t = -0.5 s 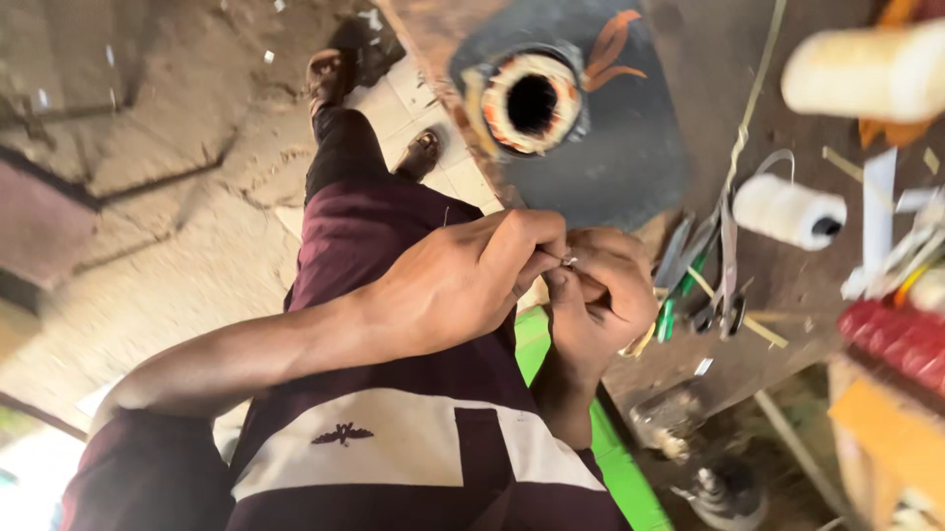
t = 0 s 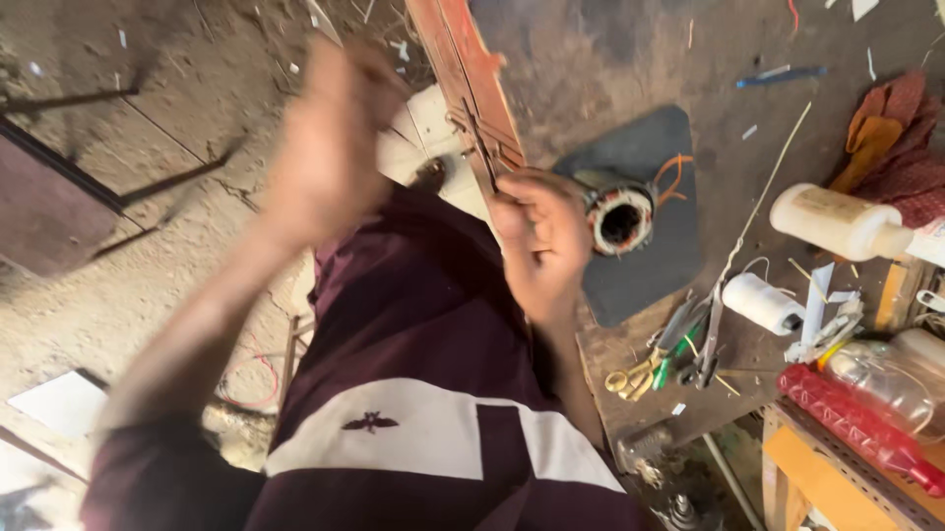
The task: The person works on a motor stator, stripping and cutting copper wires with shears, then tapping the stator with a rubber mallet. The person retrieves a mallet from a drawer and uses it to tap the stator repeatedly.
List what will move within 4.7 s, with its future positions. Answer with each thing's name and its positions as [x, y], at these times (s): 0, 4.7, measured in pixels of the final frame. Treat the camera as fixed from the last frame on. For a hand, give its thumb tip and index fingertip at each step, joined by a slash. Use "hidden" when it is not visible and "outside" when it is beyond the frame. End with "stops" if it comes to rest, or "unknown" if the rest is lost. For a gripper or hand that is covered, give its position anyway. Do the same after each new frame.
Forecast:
thin dark metal tool: [481, 145] [461, 124]
right hand: [506, 208]/[518, 186] [347, 24]/[346, 14]

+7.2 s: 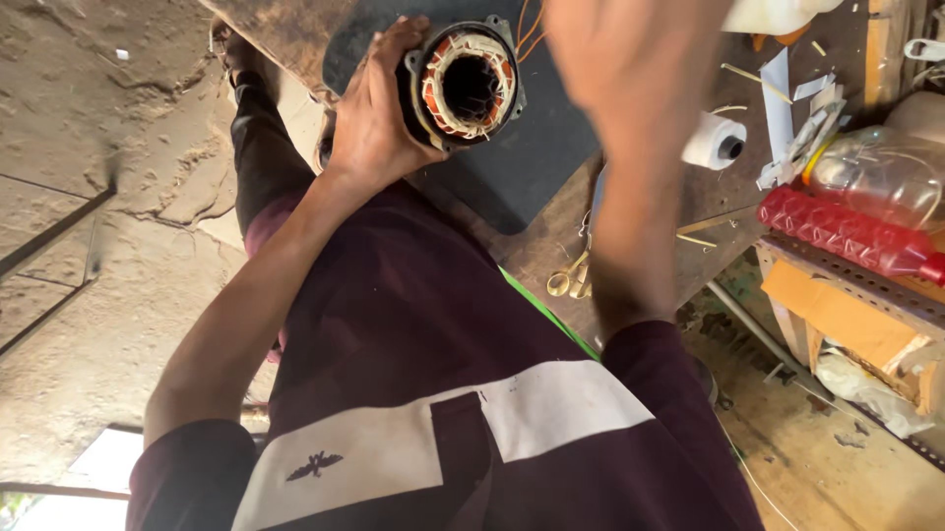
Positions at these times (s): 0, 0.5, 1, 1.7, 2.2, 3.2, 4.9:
motor stator with orange lead wires: [465, 86] [462, 81] [422, 109] [460, 88] [437, 114] [478, 78] [460, 76]
left hand: [449, 135]/[402, 35] [462, 133]/[405, 35] [447, 124]/[390, 27] [450, 122]/[398, 5] [458, 141]/[414, 34] [462, 51]/[470, 7] unknown

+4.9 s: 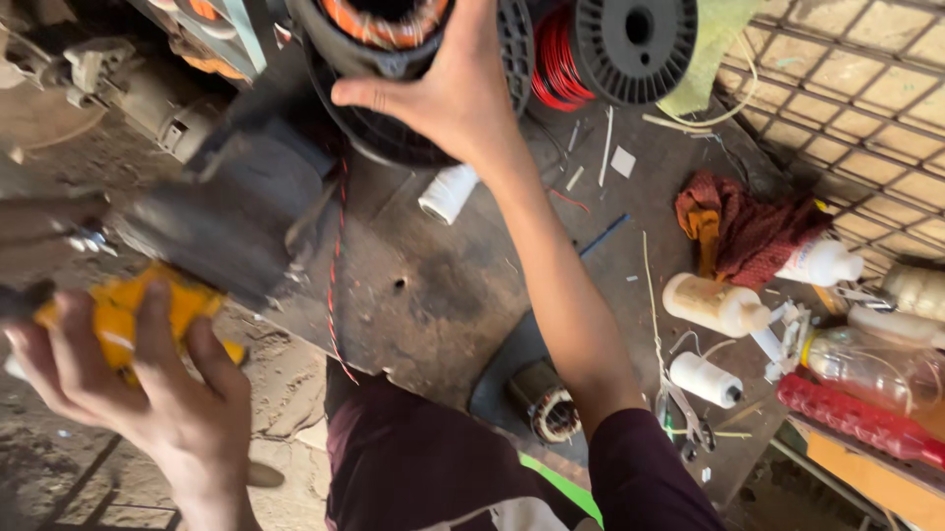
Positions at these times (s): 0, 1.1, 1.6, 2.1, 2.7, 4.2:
motor stator with black lead wires: hidden [526, 517] outside outside outside [630, 442]
left hand: [201, 331]/[155, 298] outside/[494, 445] outside/[515, 483] outside/[535, 510] outside [631, 402]/[626, 409]

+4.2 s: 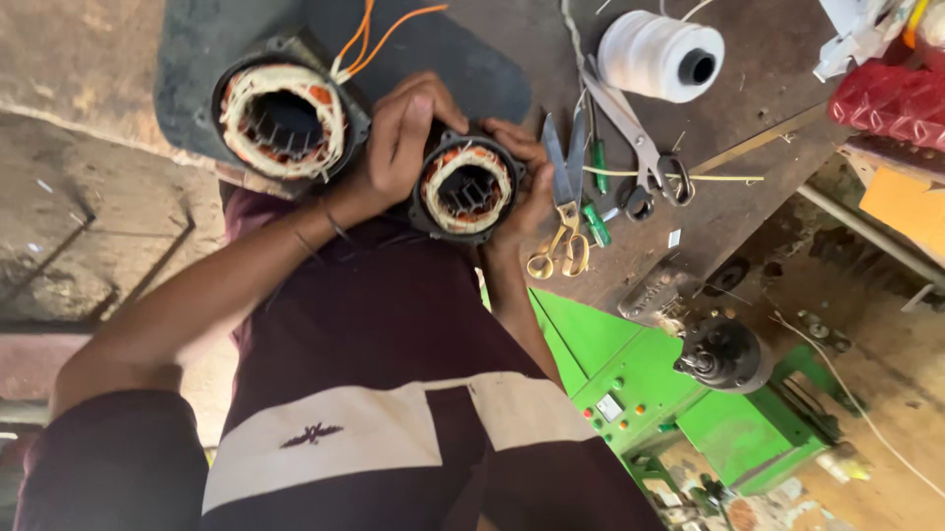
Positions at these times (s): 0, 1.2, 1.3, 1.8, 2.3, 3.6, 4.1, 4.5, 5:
left hand: [427, 98]/[453, 125] outside outside unknown
right hand: [550, 166]/[499, 147] outside outside outside outside outside outside outside outside

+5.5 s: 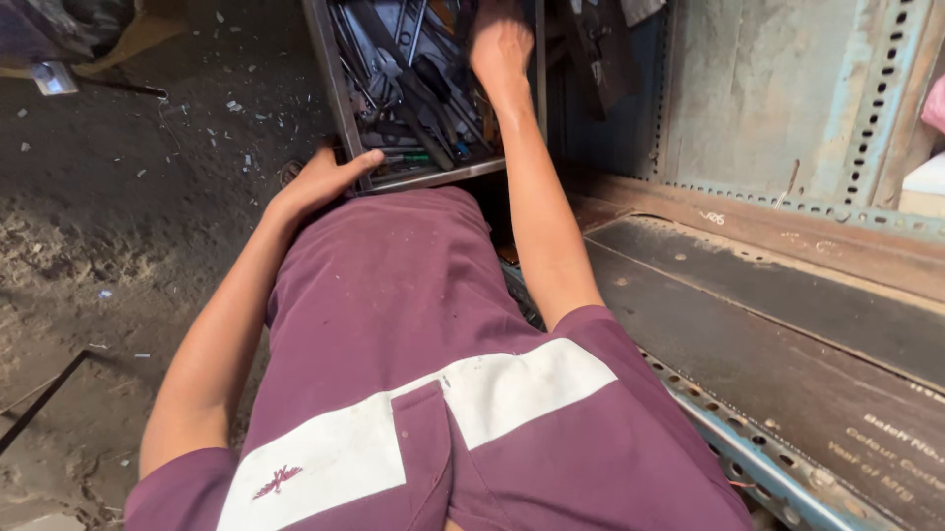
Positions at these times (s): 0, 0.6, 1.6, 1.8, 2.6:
red-tipped mallet: hidden [460, 85] [590, 227] [600, 223] [549, 130]
left hand: [378, 152]/[353, 129] [360, 131]/[332, 89] [406, 64]/[409, 67] [415, 64]/[415, 68] [501, 200]/[524, 132]
right hand: [486, 8]/[485, 2] [470, 138]/[468, 142] [573, 176]/[554, 207] [581, 172]/[564, 200] [508, 137]/[517, 137]

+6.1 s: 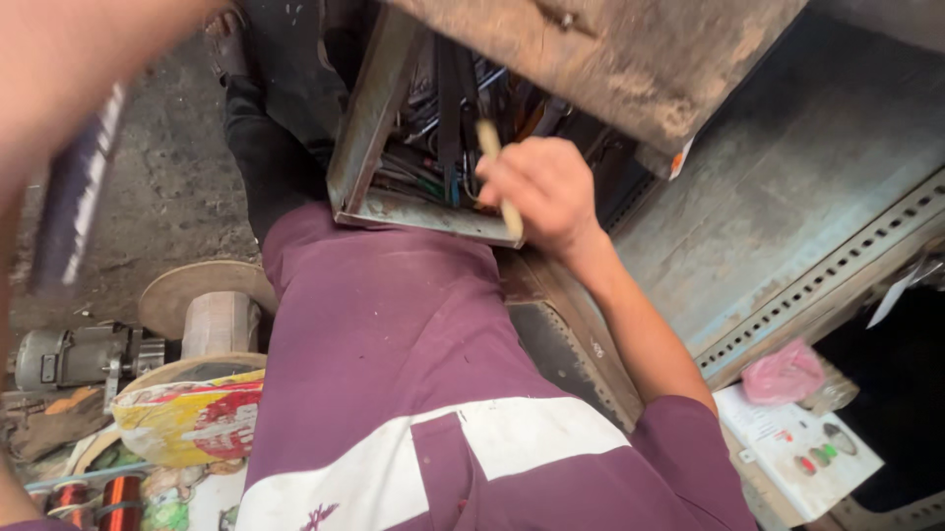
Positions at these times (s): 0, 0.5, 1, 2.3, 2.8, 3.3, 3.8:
red-tipped mallet: hidden [159, 110] hidden outside outside outside outside
tool drawer: [443, 140] [473, 73] hidden hidden hidden hidden hidden
flat wooden stick: [499, 180] [551, 178] [383, 347] outside outside outside outside
right hand: [485, 186]/[488, 168] [519, 205]/[537, 162] [361, 434]/[347, 362] outside outside outside outside

